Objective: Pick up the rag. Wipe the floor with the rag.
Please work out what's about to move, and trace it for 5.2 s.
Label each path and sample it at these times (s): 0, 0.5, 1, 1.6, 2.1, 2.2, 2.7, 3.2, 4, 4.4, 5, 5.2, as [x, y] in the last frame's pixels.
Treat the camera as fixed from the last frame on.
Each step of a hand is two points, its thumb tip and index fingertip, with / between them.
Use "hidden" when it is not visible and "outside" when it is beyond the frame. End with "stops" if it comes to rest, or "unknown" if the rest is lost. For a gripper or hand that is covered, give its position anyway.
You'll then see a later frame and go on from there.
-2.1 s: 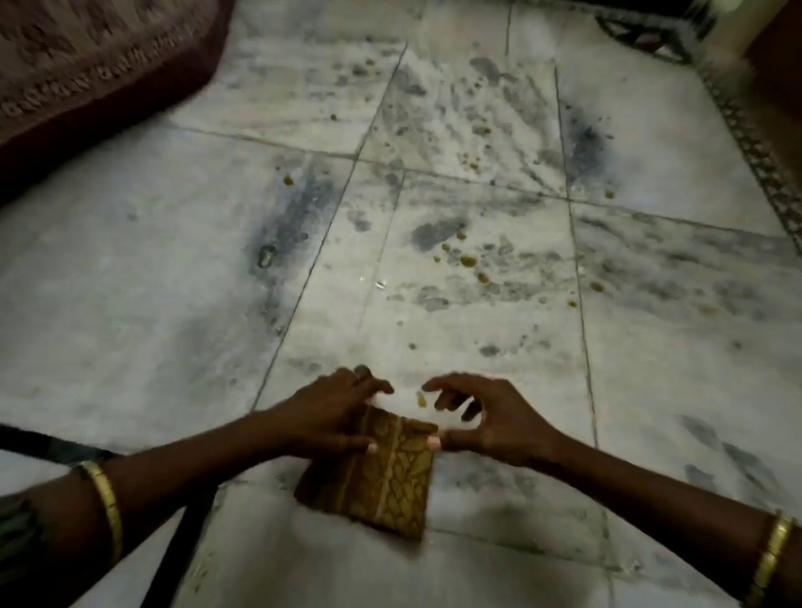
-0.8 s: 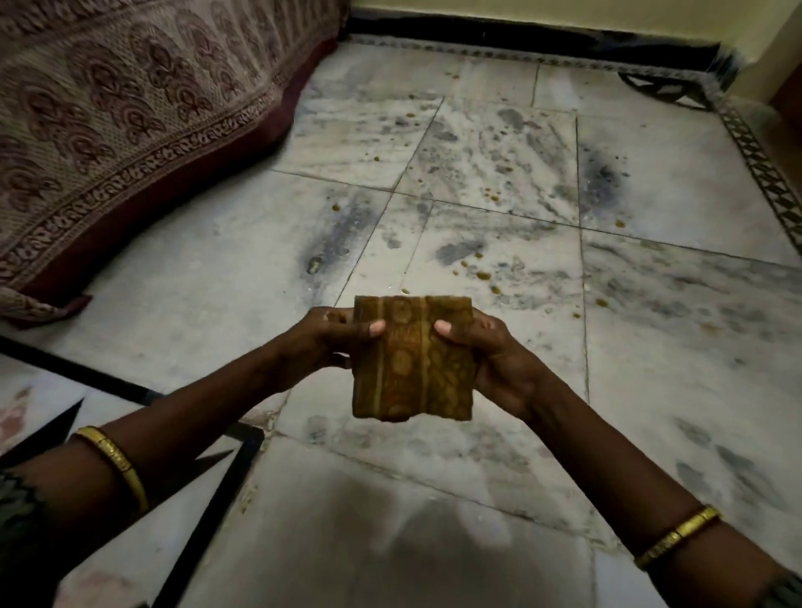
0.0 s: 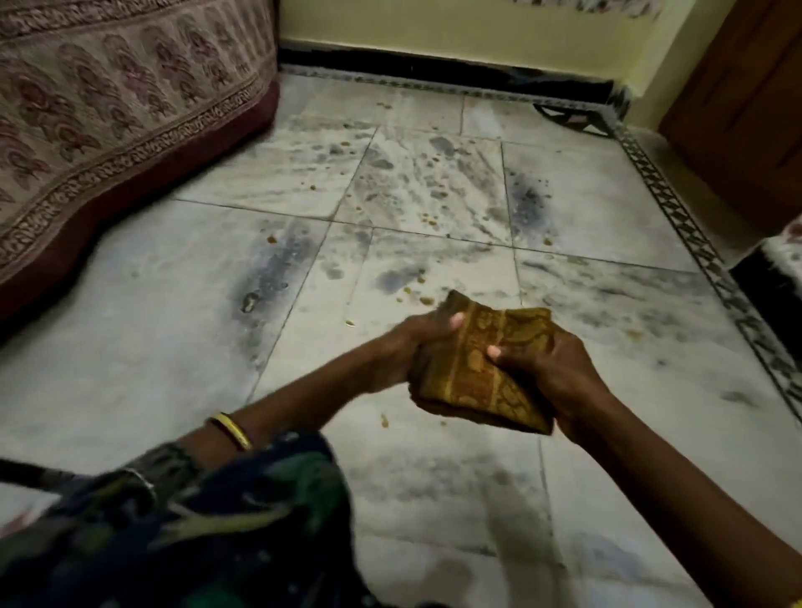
mustard-brown patterned rag: [482, 365] [374, 358] [359, 391] [355, 368] [390, 359] [369, 358] [400, 338] [394, 339] [463, 367] [432, 389] [487, 367] [507, 387]
left hand: [465, 320]/[476, 328] [361, 328]/[370, 318] [310, 381]/[313, 355] [301, 389]/[298, 356] [302, 391]/[297, 359] [300, 392]/[297, 360] [312, 367]/[301, 339] [292, 361]/[274, 329] [331, 371]/[319, 342] [348, 372]/[346, 341] [384, 352]/[363, 326] [417, 327]/[401, 304]
right hand: [485, 350]/[500, 325] [388, 324]/[392, 316] [376, 371]/[394, 350] [319, 365]/[352, 335] [343, 353]/[386, 322] [321, 365]/[356, 326] [367, 344]/[389, 311] [370, 360]/[373, 322] [436, 382]/[444, 343] [398, 409]/[405, 359] [452, 366]/[470, 338] [473, 406]/[481, 358]

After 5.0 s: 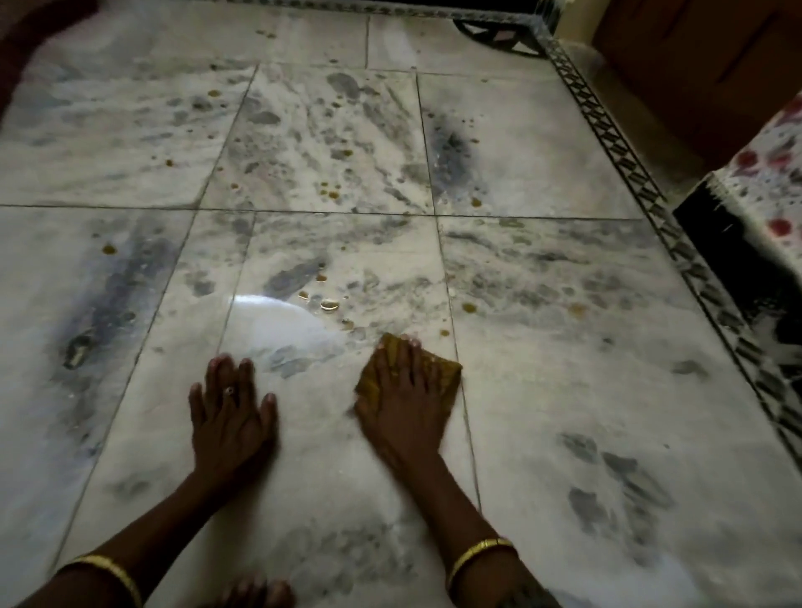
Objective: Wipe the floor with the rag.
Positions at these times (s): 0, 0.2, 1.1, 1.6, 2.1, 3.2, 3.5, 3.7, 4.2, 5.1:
mustard-brown patterned rag: [407, 389] [431, 414] [481, 314] [403, 320] [289, 271] [272, 302] [252, 240] [170, 279] [217, 232] [258, 243]
left hand: [269, 396]/[243, 360] [315, 349]/[294, 318] [322, 348]/[304, 322] [273, 332]/[243, 302] [252, 323]/[227, 298] [185, 299]/[157, 286] [153, 309]/[129, 304] [135, 303]/[119, 299] [98, 335]/[79, 319] [76, 336]/[58, 324]
right hand: [362, 398]/[385, 351] [393, 446]/[397, 381] [447, 292]/[487, 274] [371, 333]/[383, 295] [250, 277]/[266, 243] [249, 327]/[243, 294] [212, 245]/[242, 213] [134, 296]/[144, 260] [178, 227]/[211, 203] [233, 260]/[240, 237]

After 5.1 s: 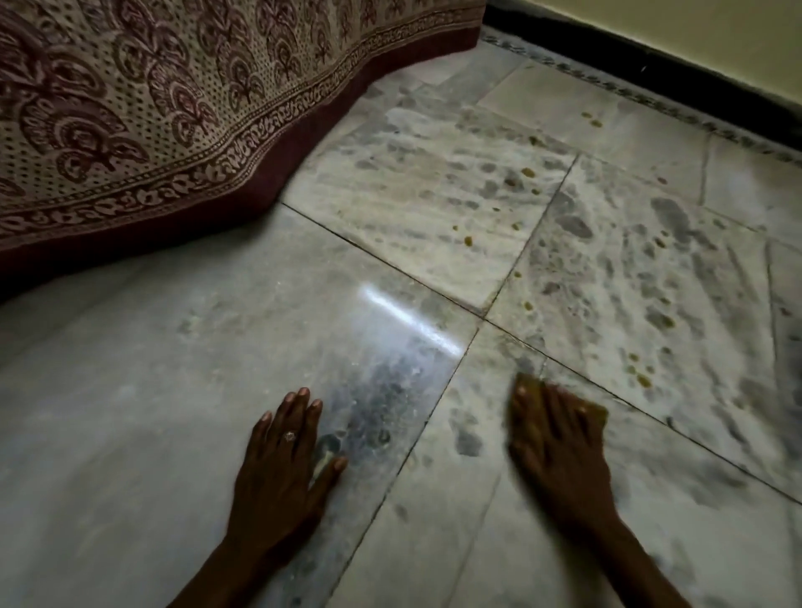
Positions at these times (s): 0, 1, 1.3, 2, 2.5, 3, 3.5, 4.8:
mustard-brown patterned rag: [556, 427] [617, 416] [617, 522] outside outside [743, 516] [787, 498] [654, 387]
left hand: [338, 452]/[317, 405] [438, 471]/[389, 397] [501, 438]/[457, 391] [676, 494]/[643, 436] [687, 491]/[661, 431] [695, 481]/[661, 420] [701, 480]/[663, 422] [537, 361]/[515, 330]
right hand: [519, 434]/[525, 393] [576, 400]/[604, 373] [566, 529]/[582, 472] outside/[774, 576] outside [685, 498]/[730, 463] [705, 452]/[784, 462] [686, 370]/[676, 355]

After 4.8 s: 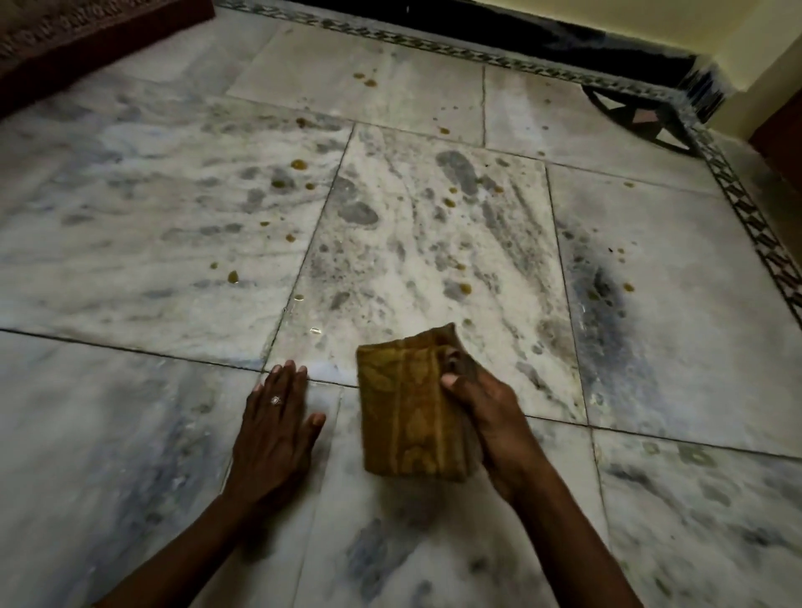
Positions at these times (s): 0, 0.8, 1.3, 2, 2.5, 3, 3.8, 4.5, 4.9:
mustard-brown patterned rag: [416, 406] [461, 405] [464, 398] [435, 361] [434, 310] [477, 342] [330, 290] [339, 254] [256, 255]
left hand: [318, 407]/[300, 370] [325, 412]/[301, 372] [326, 412]/[303, 372] [333, 409]/[305, 372] [340, 362]/[319, 323] [304, 369]/[277, 326] [227, 365]/[199, 331] [214, 311]/[186, 283] [215, 301]/[189, 281]
right hand: [438, 377]/[433, 359] [474, 378]/[485, 358] [482, 362]/[478, 344] [384, 363]/[424, 324] [385, 297]/[430, 271] [441, 323]/[476, 303] [292, 290]/[312, 259] [302, 250]/[323, 223] [224, 268]/[230, 232]

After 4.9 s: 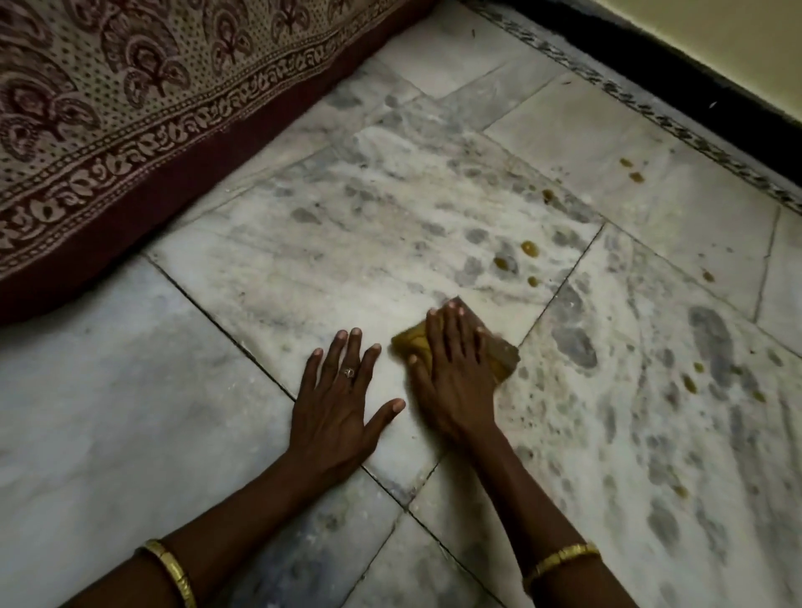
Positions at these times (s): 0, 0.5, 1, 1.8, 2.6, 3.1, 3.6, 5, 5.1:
mustard-brown patterned rag: [455, 353] [487, 308] [502, 284] [517, 246] [518, 336] [588, 385] [689, 446] outside outside
left hand: [396, 395]/[374, 344] [403, 395]/[380, 338] [438, 367]/[403, 299] [463, 335]/[429, 277] [462, 336]/[426, 272] [545, 409]/[493, 335] [603, 451]/[558, 373] [707, 577]/[695, 499] [726, 582]/[716, 509]
right hand: [418, 353]/[438, 311] [451, 291]/[481, 265] [470, 268]/[496, 242] [489, 232]/[508, 210] [483, 340]/[495, 302] [553, 381]/[566, 346] [645, 418]/[680, 400] [786, 589]/outside outside

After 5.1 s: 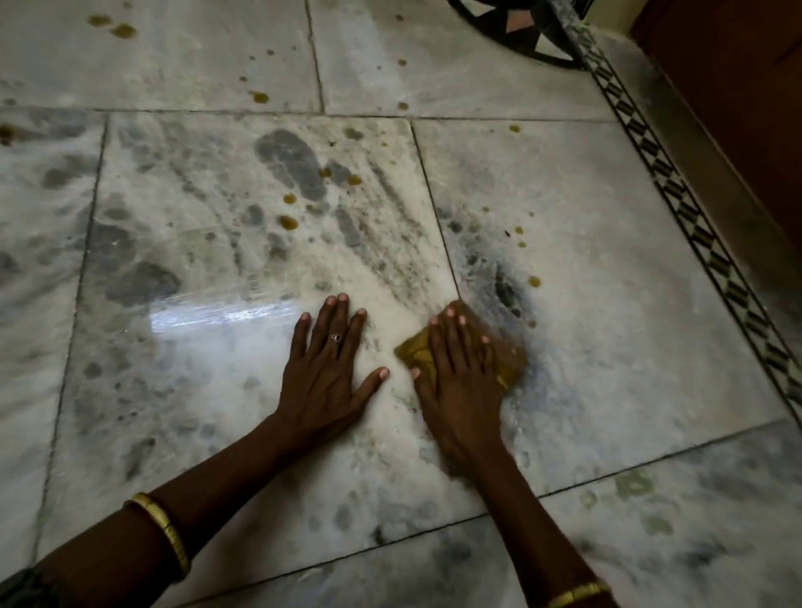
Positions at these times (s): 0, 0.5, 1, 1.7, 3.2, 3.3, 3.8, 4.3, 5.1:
mustard-brown patterned rag: [461, 359] [522, 340] [565, 337] [568, 344] [378, 242] [378, 248] [375, 262] [386, 245] [391, 258]
left hand: [381, 365]/[357, 312] [450, 349]/[435, 300] [449, 349]/[434, 300] [461, 335]/[451, 288] [323, 232]/[312, 210] [336, 231]/[321, 215] [345, 233]/[335, 228] [361, 226]/[357, 218] [328, 246]/[327, 250]
right hand: [422, 365]/[439, 321] [481, 328]/[508, 300] [529, 315]/[558, 297] [535, 313]/[556, 309] [331, 244]/[345, 216] [351, 237]/[348, 214] [379, 230]/[373, 215] [389, 220]/[392, 205] [442, 248]/[469, 217]

